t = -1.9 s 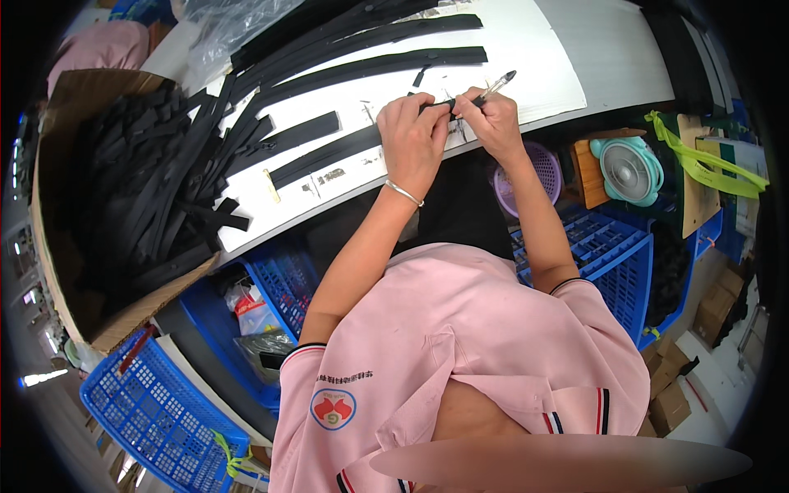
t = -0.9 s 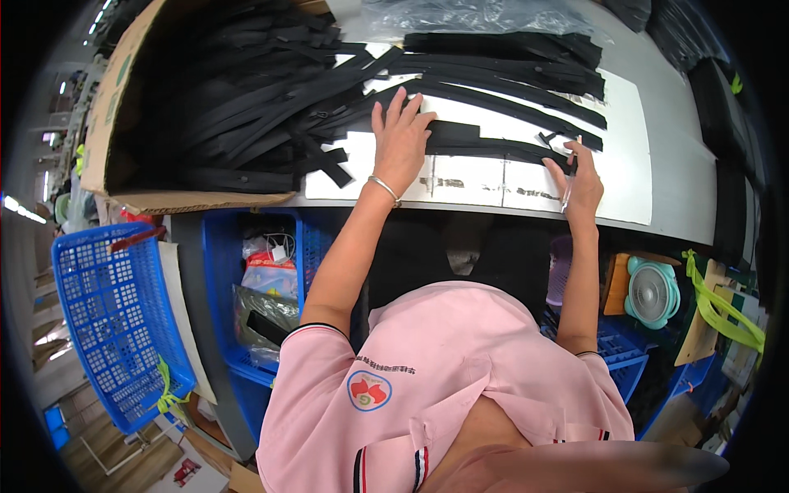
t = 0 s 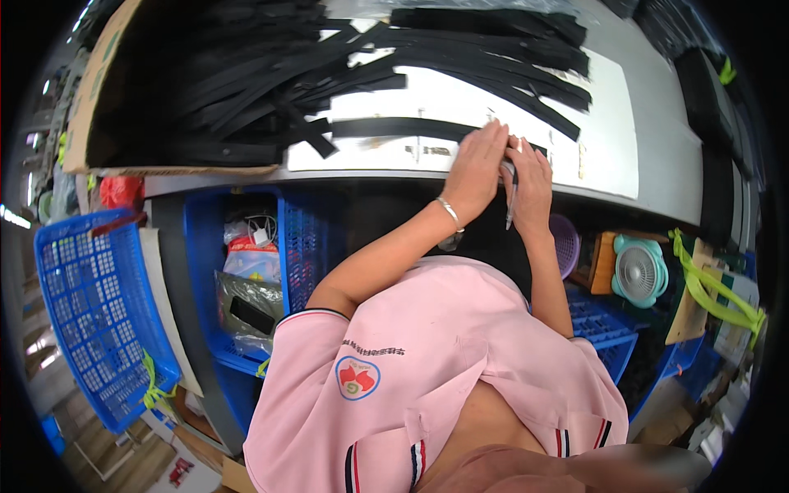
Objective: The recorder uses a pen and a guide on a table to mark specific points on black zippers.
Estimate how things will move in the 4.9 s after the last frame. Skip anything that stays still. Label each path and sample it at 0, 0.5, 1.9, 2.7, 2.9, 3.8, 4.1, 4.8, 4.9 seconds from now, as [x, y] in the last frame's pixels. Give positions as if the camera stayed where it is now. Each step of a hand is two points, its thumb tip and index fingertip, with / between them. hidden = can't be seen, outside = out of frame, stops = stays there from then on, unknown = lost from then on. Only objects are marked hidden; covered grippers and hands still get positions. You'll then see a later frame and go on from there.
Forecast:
black and clear pen: [513, 189] [558, 194] [469, 121] [462, 124] [459, 126] [526, 131] [522, 131] [513, 133] [539, 146]
black zipper: [439, 128] [478, 136] [473, 136] [473, 136] [474, 138] [479, 141] stops
left hand: [496, 162]/[502, 133] [454, 171]/[440, 133] [436, 174]/[412, 135] [436, 174]/[412, 135] [436, 175]/[413, 135] [430, 176]/[406, 139] [464, 160]/[457, 132] [475, 146]/[474, 139] [474, 146]/[472, 139]
right hand: [505, 167]/[511, 149] [546, 176]/[558, 158] [435, 123]/[435, 123] [430, 133]/[430, 134] [426, 137]/[429, 138] [497, 129]/[497, 132] [493, 130]/[494, 129] [494, 141]/[497, 146] [509, 144]/[507, 146]

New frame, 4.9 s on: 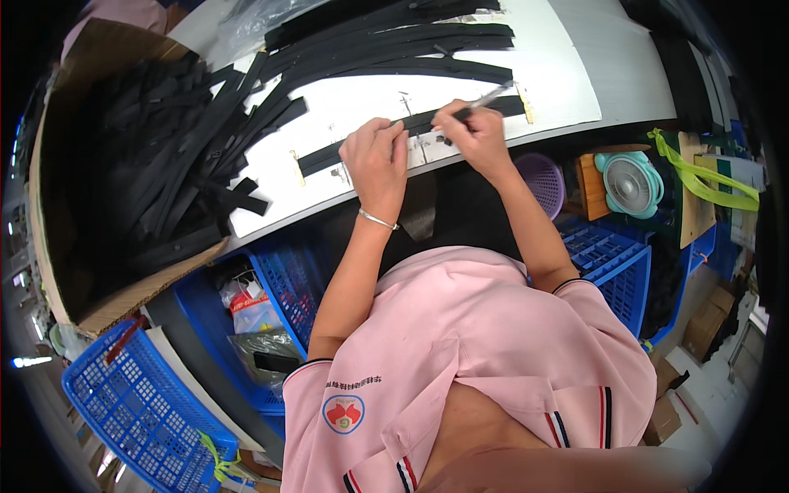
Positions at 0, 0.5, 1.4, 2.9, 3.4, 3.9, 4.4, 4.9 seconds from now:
black and clear pen: [473, 107] [523, 90] [511, 92] [481, 129] [519, 142] [533, 137] [390, 119] [380, 118]
black zipper: [412, 124] [417, 121] [405, 127] [394, 73] [394, 73] hidden hidden hidden
black zipper: hidden hidden hidden [332, 132] [394, 126] [405, 124] [402, 125] [395, 127]
left hand: [405, 135]/[399, 129] [424, 131]/[422, 120] [472, 117]/[472, 109] [400, 138]/[399, 129] [386, 161]/[373, 131] [354, 177]/[330, 152] [357, 173]/[333, 150] [359, 173]/[333, 150]
right hand: [439, 119]/[439, 121] [492, 91]/[489, 92] [488, 102]/[486, 105] [449, 110]/[452, 96] [499, 123]/[498, 104] [513, 116]/[512, 100] [356, 129]/[353, 126] [345, 132]/[353, 131]

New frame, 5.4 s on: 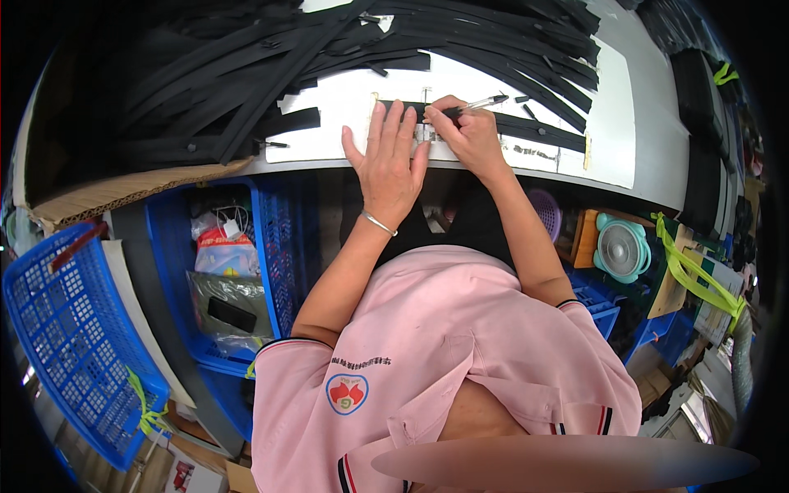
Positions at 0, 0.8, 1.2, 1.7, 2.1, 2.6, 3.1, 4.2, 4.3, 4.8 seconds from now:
black and clear pen: [467, 108] [537, 122] [534, 117] [533, 113] [521, 107] [589, 136] [580, 132] [572, 137] [585, 146] [556, 148]
left hand: [422, 145]/[412, 112] [416, 147]/[408, 112] [487, 131]/[487, 116] [485, 123]/[485, 118] [485, 121]/[485, 117] [479, 123]/[479, 118] [534, 135]/[538, 128] [537, 138]/[544, 128] [536, 137]/[547, 114] [390, 34]/[381, 10]
right hand: [429, 113]/[435, 120] [508, 110]/[507, 116] [504, 108]/[504, 113] [505, 109]/[502, 112] [500, 109]/[497, 112] [568, 120]/[561, 122] [561, 118]/[553, 120] [554, 131]/[549, 135] [561, 135]/[556, 137] [539, 129]/[552, 113]

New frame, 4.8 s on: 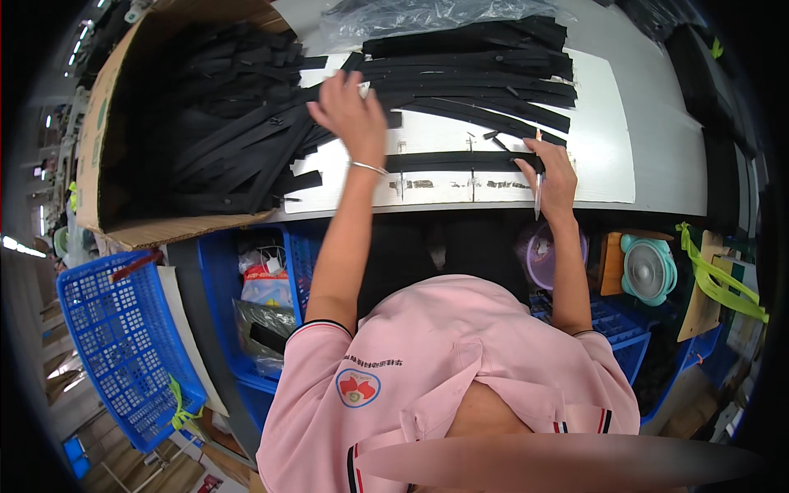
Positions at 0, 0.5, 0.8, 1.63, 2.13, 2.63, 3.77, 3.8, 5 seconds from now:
black and clear pen: [539, 175] [538, 121] [548, 155] [560, 201] [561, 200] [562, 199] [558, 205] [560, 206] [446, 153]
black zipper: [452, 161] [463, 93] hidden hidden hidden hidden hidden hidden hidden
black zipper: hidden [327, 153] [420, 172] [467, 156] [466, 157] [466, 158] [464, 165] [465, 164] hidden
black zipper: hidden hidden hidden [463, 124] [461, 135] [461, 85] [463, 101] stops
left hand: [372, 97]/[359, 78] [381, 117]/[384, 102] [462, 178]/[465, 154] [474, 149]/[466, 126] [496, 167]/[492, 136] [505, 101]/[489, 69] [406, 202]/[384, 167] [405, 201]/[384, 166] unknown
right hand: [520, 159]/[528, 141] [518, 112]/[536, 90] [532, 137]/[538, 120] [549, 183]/[558, 165] [550, 183]/[558, 166] [549, 183]/[556, 167] [549, 191]/[558, 171] [549, 190]/[559, 171] [415, 155]/[420, 158]

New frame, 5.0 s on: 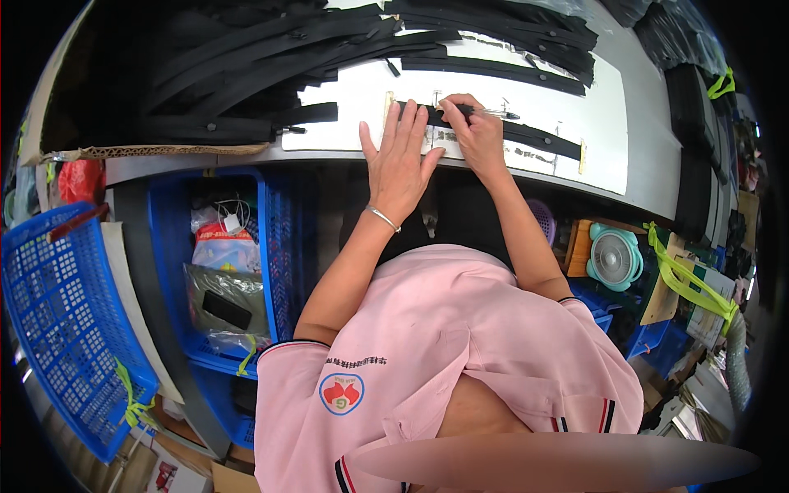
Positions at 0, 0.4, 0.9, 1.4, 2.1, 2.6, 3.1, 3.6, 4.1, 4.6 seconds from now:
black and clear pen: [477, 112] [476, 113] [512, 121] [539, 128] [536, 130] [535, 131] [586, 144] [572, 141] [571, 140] [593, 160]
black zipper: hidden hidden [486, 127] [489, 129] [487, 130] [488, 130] [487, 129] [480, 127] [479, 126] [485, 101]
right hand: [445, 107]/[445, 112] [444, 112]/[443, 116] [479, 115]/[471, 119] [511, 117]/[510, 126] [509, 121]/[505, 126] [512, 127]/[506, 133] [565, 131]/[556, 136] [555, 131]/[550, 137] [552, 136]/[548, 142] [571, 141]/[563, 143]

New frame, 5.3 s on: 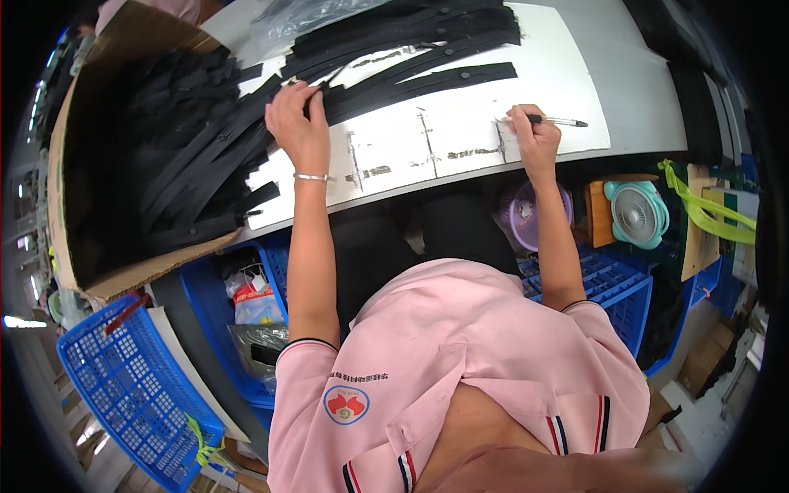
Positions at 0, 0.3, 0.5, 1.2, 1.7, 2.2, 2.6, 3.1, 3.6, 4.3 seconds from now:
black and clear pen: [546, 120] [516, 154] [494, 172] [539, 166] [442, 137] [396, 132] [395, 135] [429, 136] [466, 124] [463, 127]
black zipper: [256, 144] [372, 150] [387, 150] [422, 140] [418, 141] [414, 143] [417, 142] stops
left hand: [321, 96]/[318, 92] [434, 131]/[435, 121] [440, 138]/[440, 125] [377, 184]/[356, 156] [380, 184]/[355, 155] [382, 183]/[355, 155] [383, 183]/[355, 154] [382, 184]/[355, 157] [380, 185]/[353, 156] [425, 147]/[423, 140]
right hand: [513, 109]/[508, 112] [494, 124]/[497, 108] [484, 151]/[488, 130] [529, 142]/[531, 122] [401, 135]/[393, 131] [365, 142]/[368, 141] [365, 148]/[368, 150] [396, 138]/[393, 144] [438, 121]/[440, 127] [435, 126]/[433, 124]

